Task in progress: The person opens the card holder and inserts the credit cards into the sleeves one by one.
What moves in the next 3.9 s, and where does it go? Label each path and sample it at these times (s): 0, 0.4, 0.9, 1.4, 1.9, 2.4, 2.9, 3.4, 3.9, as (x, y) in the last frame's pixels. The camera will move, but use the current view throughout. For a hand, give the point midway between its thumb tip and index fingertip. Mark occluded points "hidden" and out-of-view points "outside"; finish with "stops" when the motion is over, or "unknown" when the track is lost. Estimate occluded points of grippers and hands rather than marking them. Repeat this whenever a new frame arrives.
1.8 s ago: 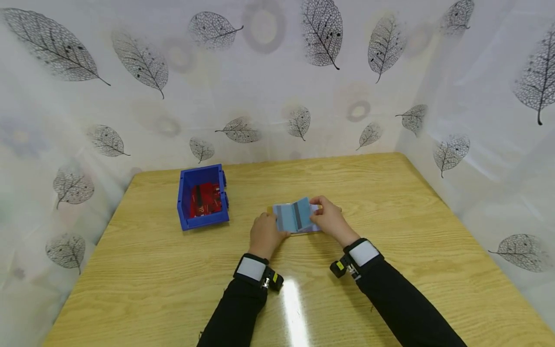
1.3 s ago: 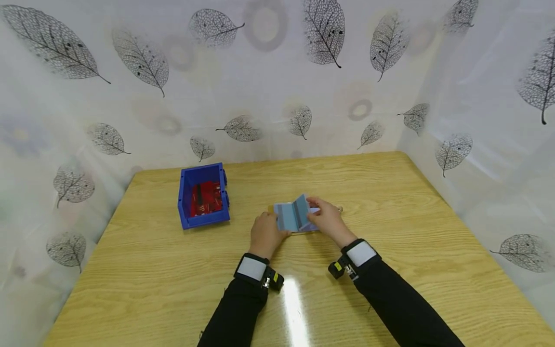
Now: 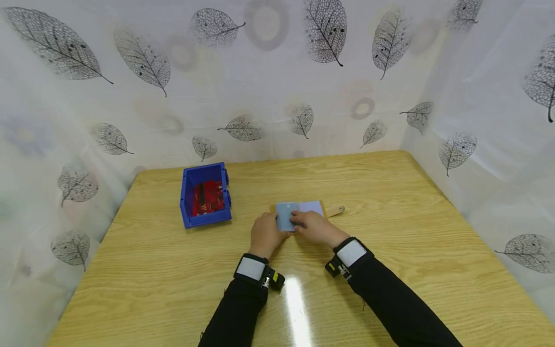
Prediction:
red credit card: hidden hidden hidden hidden (212, 186) (256, 181) (302, 200) (314, 212) (313, 213)
left hand: (284, 226) (265, 204) (212, 195) (213, 197) (206, 189) (251, 179) (293, 204) (288, 227) (286, 226)
right hand: (292, 224) (292, 226) (291, 227) (291, 227) (292, 227) (288, 209) (304, 197) (318, 209) (316, 209)

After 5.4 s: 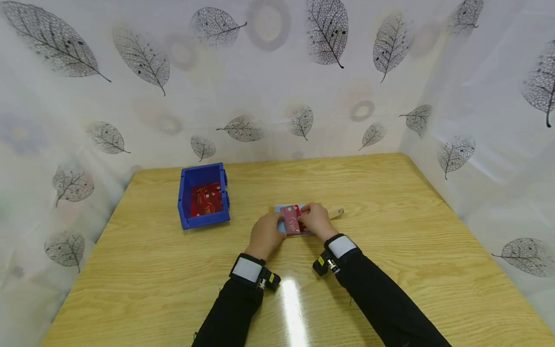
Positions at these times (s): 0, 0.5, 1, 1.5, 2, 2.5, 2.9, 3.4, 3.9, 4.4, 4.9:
red credit card: hidden hidden hidden hidden hidden hidden hidden hidden hidden (212, 192) (205, 176)
left hand: (284, 227) (284, 228) (284, 227) (285, 227) (283, 229) (276, 233) (226, 188) (213, 203) (210, 201) (209, 195) (198, 171)

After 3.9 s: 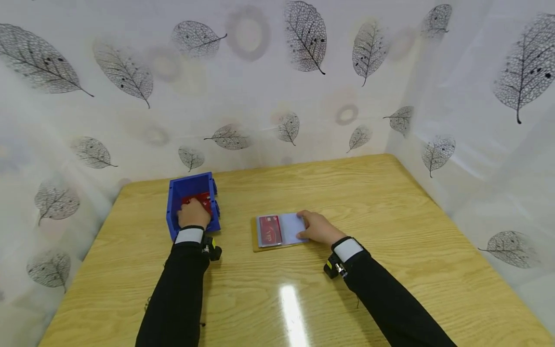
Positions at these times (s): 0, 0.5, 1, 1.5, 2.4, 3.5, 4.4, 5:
red credit card: hidden (201, 200) (193, 186) (247, 193) (277, 227) (276, 224) (280, 227) (286, 227)
left hand: (200, 210) (198, 204) (186, 181) (240, 184) (272, 219) (269, 216) (274, 224) (280, 222)

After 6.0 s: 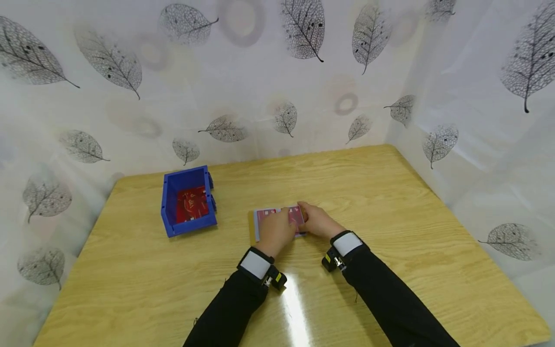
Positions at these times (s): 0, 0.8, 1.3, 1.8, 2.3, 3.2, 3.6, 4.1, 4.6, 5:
red credit card: (295, 219) (292, 221) (292, 221) (292, 221) (291, 222) (284, 219) (268, 224) stops
left hand: (291, 216) (266, 222) (260, 231) (259, 231) (259, 231) (259, 230) (260, 232) (259, 226) (196, 198) (195, 208)
right hand: (297, 215) (296, 216) (295, 216) (295, 216) (293, 218) (281, 201) (271, 219) (273, 229) stops

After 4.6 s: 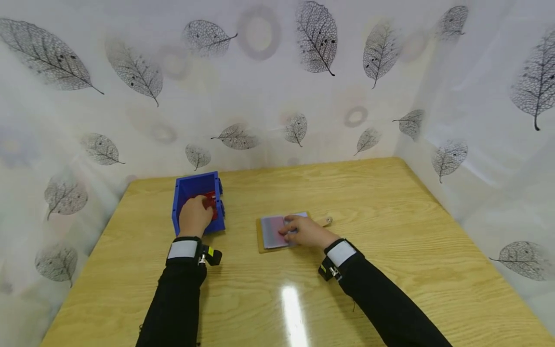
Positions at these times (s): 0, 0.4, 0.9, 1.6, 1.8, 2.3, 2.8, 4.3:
red credit card: hidden hidden hidden (206, 194) (221, 193) (270, 218) (295, 213) (298, 222)
left hand: (206, 202) (205, 212) (204, 209) (202, 190) (216, 187) (263, 210) (280, 223) (275, 233)
right hand: (282, 236) (283, 236) (284, 236) (283, 236) (282, 236) (280, 222) (300, 215) (303, 224)

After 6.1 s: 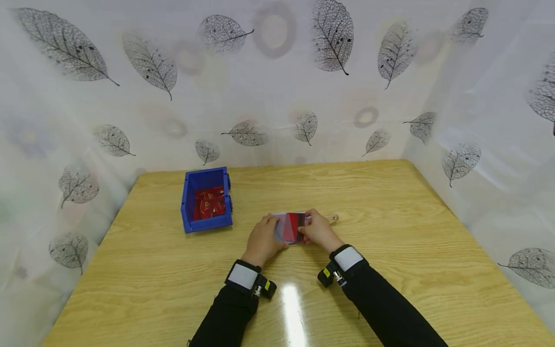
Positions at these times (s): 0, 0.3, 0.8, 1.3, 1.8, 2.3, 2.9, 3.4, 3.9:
red credit card: (293, 227) (290, 227) (284, 228) (282, 229) (281, 234) stops
left hand: (283, 232) (283, 232) (283, 232) (283, 231) (283, 233) (280, 235) (240, 204) (213, 206) (214, 209)
right hand: (300, 223) (297, 221) (293, 224) (289, 229) (293, 226) (309, 227) (306, 231) stops

